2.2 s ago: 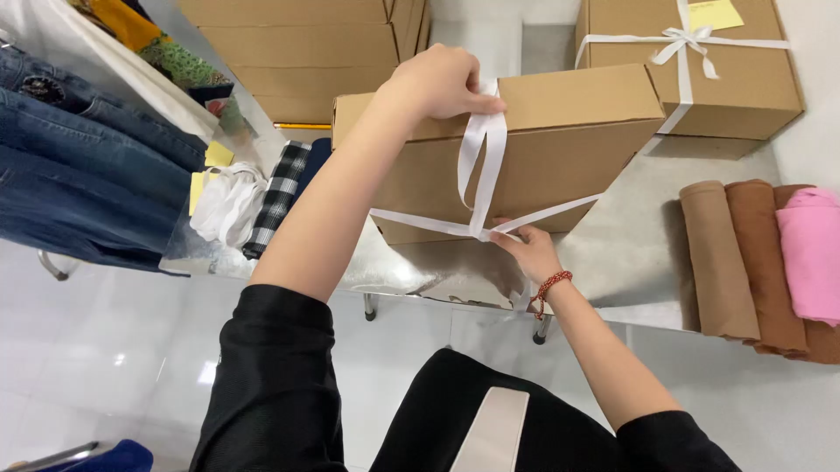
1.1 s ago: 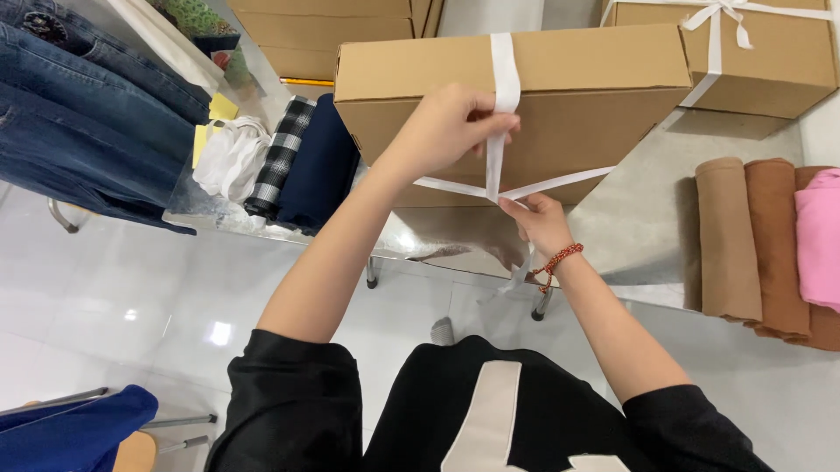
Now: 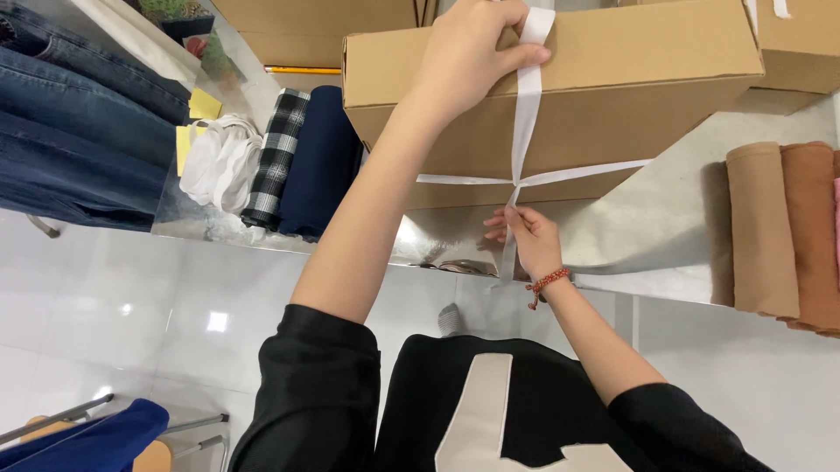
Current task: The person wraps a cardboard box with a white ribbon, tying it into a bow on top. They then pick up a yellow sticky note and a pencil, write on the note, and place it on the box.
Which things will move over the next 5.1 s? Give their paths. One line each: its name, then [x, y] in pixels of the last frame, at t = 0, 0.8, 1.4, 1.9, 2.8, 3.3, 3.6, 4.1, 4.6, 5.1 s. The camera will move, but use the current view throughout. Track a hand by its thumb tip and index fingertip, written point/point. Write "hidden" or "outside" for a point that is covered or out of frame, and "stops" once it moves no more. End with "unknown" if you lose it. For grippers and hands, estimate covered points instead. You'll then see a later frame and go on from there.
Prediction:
cardboard box being wrapped with ribbon: [549, 102] [551, 108] [542, 112] [505, 122] [507, 210] [526, 171] stops
white ribbon: [517, 178] [513, 175] [507, 169] [440, 181] [493, 150] [530, 151] [540, 151] [541, 185] [537, 151] [537, 151]
left hand: [543, 54]/[508, 57] [589, 104]/[548, 27] [539, 83]/[478, 32] [405, 103]/[399, 38] [466, 267]/[504, 198] [514, 253]/[535, 250] [516, 250]/[538, 234] [496, 266]/[526, 231] [466, 194]/[468, 153] [427, 149]/[419, 149]
right hand: [508, 208]/[496, 215] [497, 189]/[489, 199] [484, 217]/[473, 226] [494, 202]/[510, 197] outside [564, 208]/[549, 204] [527, 316]/[529, 315] [534, 396]/[516, 357] [658, 234]/[671, 214] [615, 179]/[665, 150]

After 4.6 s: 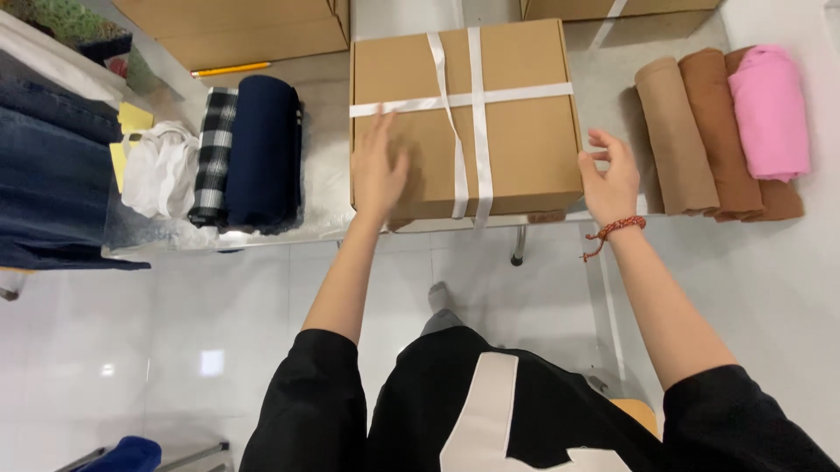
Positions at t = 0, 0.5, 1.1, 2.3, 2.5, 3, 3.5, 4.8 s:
white ribbon: [467, 100] [467, 100] [467, 100] [447, 105] [448, 108] [447, 107] [456, 121] [461, 115]
left hand: [402, 152]/[394, 111] [360, 120]/[356, 125] [359, 122]/[352, 121] [447, 76]/[450, 80] [438, 84]/[446, 87] [437, 90]/[443, 94] [447, 104]/[445, 107] [453, 109]/[456, 113]
right hand: [582, 155]/[590, 134] [537, 114]/[576, 80] [548, 131]/[574, 101] [459, 36]/[440, 47] outside outside [481, 37]/[472, 35] [467, 19]/[461, 24]

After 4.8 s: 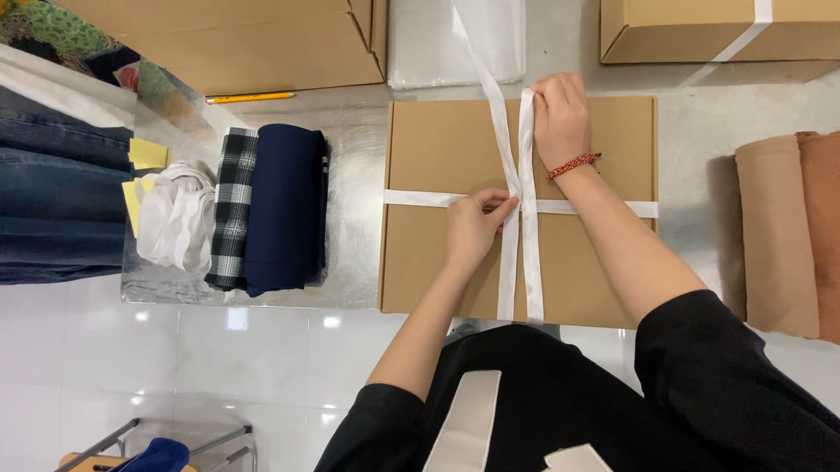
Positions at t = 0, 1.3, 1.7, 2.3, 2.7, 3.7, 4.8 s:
left hand: [513, 200]/[515, 204] [382, 194]/[396, 203] [390, 194]/[394, 209] [387, 201]/[369, 193] [396, 204]/[377, 187] [504, 262]/[491, 266] [498, 237]/[493, 232]
right hand: [542, 90]/[533, 95] [672, 194]/[669, 185] [677, 195]/[673, 185] [675, 193]/[672, 187] [669, 195]/[667, 186] [527, 83]/[518, 84] [528, 206]/[520, 200]

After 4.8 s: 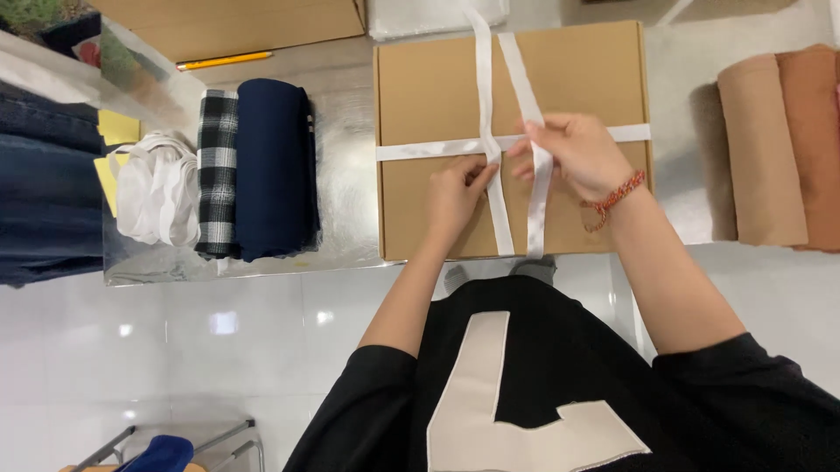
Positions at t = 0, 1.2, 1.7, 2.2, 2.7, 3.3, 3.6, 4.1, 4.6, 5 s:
left hand: [495, 170]/[489, 167] [524, 189]/[529, 202] [471, 21]/[490, 11] [442, 94]/[450, 88] [462, 118]/[471, 112] [487, 121]/[496, 120] [523, 132]/[527, 104] [520, 153]/[524, 121] [515, 174]/[511, 167] [532, 192]/[528, 187]
right hand: [525, 126]/[516, 124] [508, 225]/[492, 226] [545, 251]/[538, 257] [538, 29]/[526, 45] outside outside/[531, 18] [541, 3]/[530, 23] [506, 61]/[508, 66] [510, 101]/[513, 94] [529, 195]/[524, 185]

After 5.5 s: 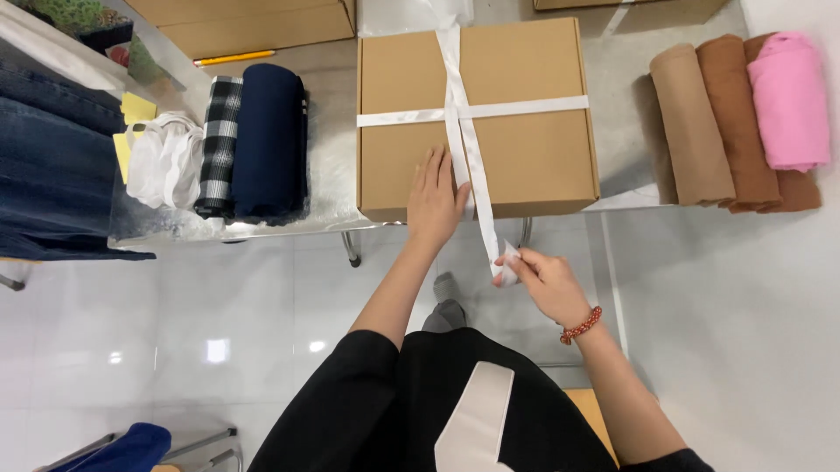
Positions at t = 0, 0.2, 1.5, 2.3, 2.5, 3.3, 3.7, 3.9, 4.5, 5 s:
white ribbon: [462, 114] [468, 119] [461, 114] [438, 106] [433, 107] [447, 107] [447, 111] [451, 110] [453, 108] [459, 103]
left hand: [466, 184]/[447, 154] [468, 184]/[451, 157] [464, 139]/[455, 139] [436, 104]/[441, 111] [437, 139]/[436, 140] [433, 107]/[434, 97] [440, 148]/[448, 138] [440, 158]/[449, 149] [420, 123]/[427, 118] [429, 125]/[439, 115]
right hand: [507, 258]/[498, 266] [495, 325]/[504, 344] [492, 173]/[491, 161] [451, 171]/[442, 189] [444, 99]/[437, 95] [449, 190]/[431, 198] [456, 139]/[447, 134] [450, 137]/[439, 140] [451, 119]/[442, 125] [452, 121]/[449, 125]

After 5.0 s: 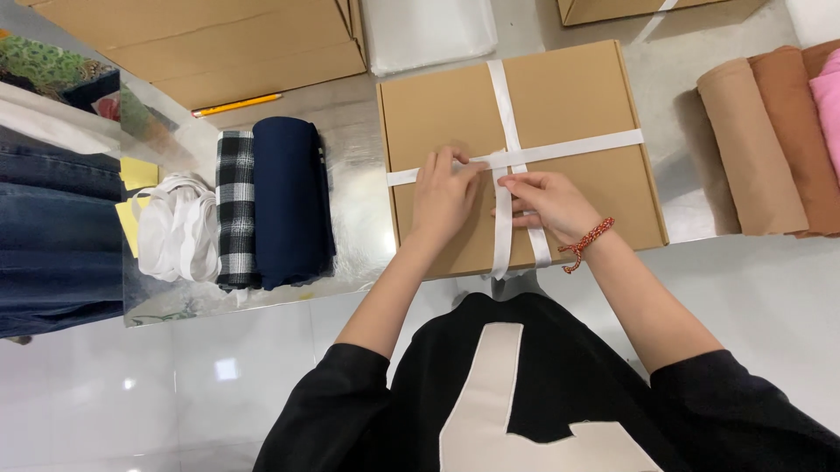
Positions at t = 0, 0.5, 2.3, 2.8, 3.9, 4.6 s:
left hand: [472, 182]/[483, 170] [491, 137]/[484, 135] [482, 138]/[477, 114] [500, 212]/[495, 196] [506, 277]/[511, 219] [518, 274]/[513, 223]
right hand: [504, 183]/[496, 182] [504, 163]/[502, 153] [525, 2]/outside [523, 193]/[541, 183] [531, 247]/[530, 257] [534, 277]/[530, 282]

